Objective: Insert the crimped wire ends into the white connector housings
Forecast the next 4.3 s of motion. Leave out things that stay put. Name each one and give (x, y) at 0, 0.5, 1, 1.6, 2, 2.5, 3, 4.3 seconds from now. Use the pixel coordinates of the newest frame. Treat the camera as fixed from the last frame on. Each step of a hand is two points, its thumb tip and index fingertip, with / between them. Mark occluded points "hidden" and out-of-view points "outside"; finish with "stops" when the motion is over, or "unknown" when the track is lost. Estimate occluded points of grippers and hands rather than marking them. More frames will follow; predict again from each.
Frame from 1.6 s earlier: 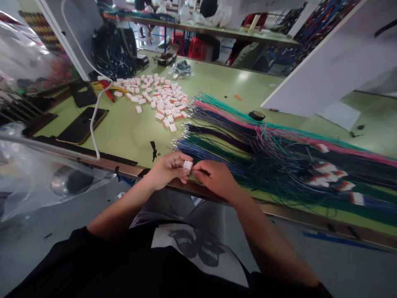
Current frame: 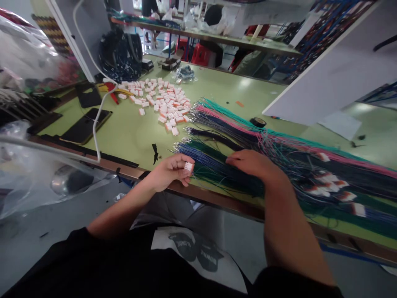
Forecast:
white connector housing: (189, 167) (189, 167) (186, 164) (186, 163) (186, 163) (187, 166) (189, 168) (186, 159)
black crimped wire: hidden (236, 149) (200, 161) (196, 167) (194, 166) (194, 168) hidden hidden
left hand: (192, 173)/(192, 163) (192, 172)/(192, 164) (190, 168)/(191, 160) (190, 168)/(189, 160) (190, 167)/(190, 159) (192, 170)/(190, 162) (194, 173)/(193, 165) (190, 164)/(188, 157)
right hand: (234, 152)/(232, 156) (232, 152)/(232, 156) (201, 162)/(194, 163) (201, 167)/(200, 173) (198, 167)/(197, 174) (195, 170)/(194, 176) (235, 135)/(232, 134) (199, 156)/(197, 155)

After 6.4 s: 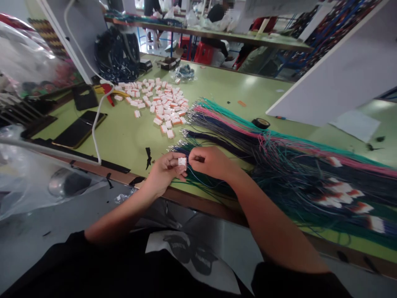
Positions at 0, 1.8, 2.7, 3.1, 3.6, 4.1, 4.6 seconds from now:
green crimped wire: (202, 183) (206, 190) hidden hidden hidden hidden hidden
gray crimped wire: hidden (277, 132) (187, 154) (191, 161) (187, 161) stops
right hand: (193, 161)/(194, 166) (268, 127)/(262, 130) (190, 155)/(184, 158) (195, 159)/(194, 163) (191, 160)/(190, 166) (188, 162)/(187, 168) (190, 160)/(190, 164)

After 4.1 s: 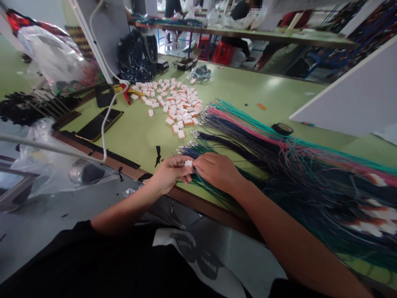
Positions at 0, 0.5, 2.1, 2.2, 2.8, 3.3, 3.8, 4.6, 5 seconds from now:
white connector housing: (189, 164) (189, 163) (191, 165) (190, 165) (191, 165) (195, 159) (195, 158) (197, 161) (196, 162)
pink crimped wire: hidden hidden (290, 136) (286, 136) (271, 145) (261, 151) (251, 155) stops
left hand: (196, 169)/(194, 164) (196, 167)/(194, 162) (196, 169)/(196, 163) (196, 169)/(195, 164) (198, 170)/(196, 162) (202, 163)/(200, 157) (201, 163)/(200, 156) (201, 165)/(202, 157) (200, 166)/(202, 159)
right hand: (197, 164)/(196, 170) (200, 162)/(199, 166) (286, 117)/(276, 121) (284, 118)/(275, 118) (223, 150)/(220, 150) (218, 150)/(214, 155) (209, 154)/(206, 161) (207, 157)/(205, 162) (205, 158)/(202, 164)

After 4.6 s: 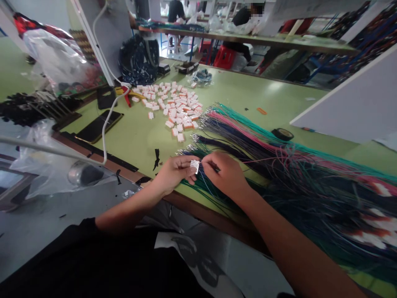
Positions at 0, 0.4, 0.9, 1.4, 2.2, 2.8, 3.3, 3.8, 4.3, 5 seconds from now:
white connector housing: (195, 166) (194, 166) (185, 161) (185, 161) (185, 161) (187, 160) (190, 162) (189, 161) (190, 162) (192, 163)
pink crimped wire: (249, 161) (248, 163) (230, 161) (231, 158) (233, 158) (213, 158) (245, 160) stops
teal crimped wire: hidden hidden hidden hidden (271, 131) (268, 152) (257, 163) stops
left hand: (199, 169)/(200, 162) (198, 171)/(200, 164) (191, 163)/(188, 158) (191, 164)/(187, 159) (193, 165)/(188, 159) (193, 163)/(191, 157) (194, 165)/(194, 159) (194, 165)/(194, 158) (194, 166)/(196, 158) (196, 167)/(199, 159)
right hand: (205, 162)/(203, 166) (203, 162)/(201, 168) (238, 134)/(232, 133) (269, 142)/(265, 145) (269, 132)/(267, 133) (222, 150)/(217, 152) (204, 157)/(200, 163) (205, 160)/(201, 163) (204, 159)/(205, 168) (204, 159)/(203, 166)

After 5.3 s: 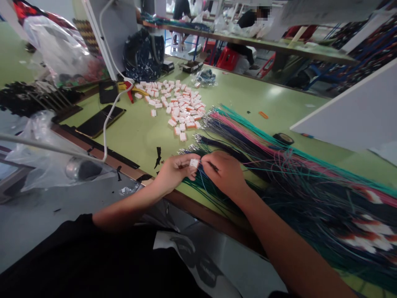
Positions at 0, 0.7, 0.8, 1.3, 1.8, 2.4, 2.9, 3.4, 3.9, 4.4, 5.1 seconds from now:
white connector housing: (194, 163) (189, 155) (189, 155) (209, 145) (226, 136) (269, 142) (268, 142) (267, 143) (263, 139) (267, 141) (261, 136)
black tape roll: (283, 138) (283, 138) (283, 138) (283, 138) (283, 138) (283, 138) (283, 138) (283, 138) (294, 124) (275, 128) (277, 147)
left hand: (198, 168)/(201, 162) (192, 159)/(193, 152) (192, 159)/(194, 152) (210, 151)/(218, 142) (232, 149)/(228, 162) (254, 153)/(257, 161) (252, 159)/(251, 158) (251, 162)/(251, 161) (256, 158)/(246, 156) (257, 163)/(249, 159) (254, 156)/(243, 153)
right hand: (205, 160)/(202, 167) (193, 167)/(199, 164) (199, 166)/(206, 170) (214, 170)/(218, 181) (220, 165)/(223, 175) (277, 148)/(256, 139) (265, 135)/(255, 140) (301, 123)/(288, 126) (287, 128)/(283, 133) (266, 138)/(269, 135) (282, 153)/(270, 155)

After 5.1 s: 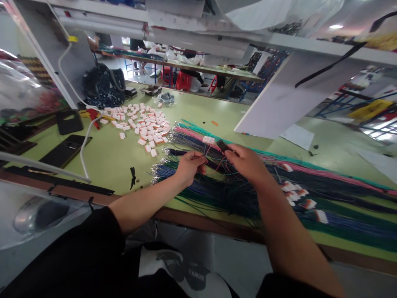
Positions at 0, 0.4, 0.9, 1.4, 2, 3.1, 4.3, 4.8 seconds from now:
white connector housing: (208, 141) (211, 142) (214, 143) (215, 145) (227, 149) (222, 150) (200, 143) (212, 145)
black tape roll: (223, 147) (212, 157) (212, 160) (209, 143) (212, 151) hidden hidden hidden
left hand: (208, 157)/(201, 156) (207, 159)/(204, 159) (208, 157)/(206, 160) (212, 155)/(205, 158) (218, 159)/(208, 156) (209, 159)/(207, 158) (198, 155)/(197, 157) (208, 159)/(205, 161)
right hand: (224, 151)/(218, 153) (215, 162)/(212, 164) (214, 162)/(213, 165) (213, 152)/(211, 161) (218, 152)/(215, 151) (205, 161)/(200, 153) (230, 133)/(233, 134) (215, 142)/(209, 138)

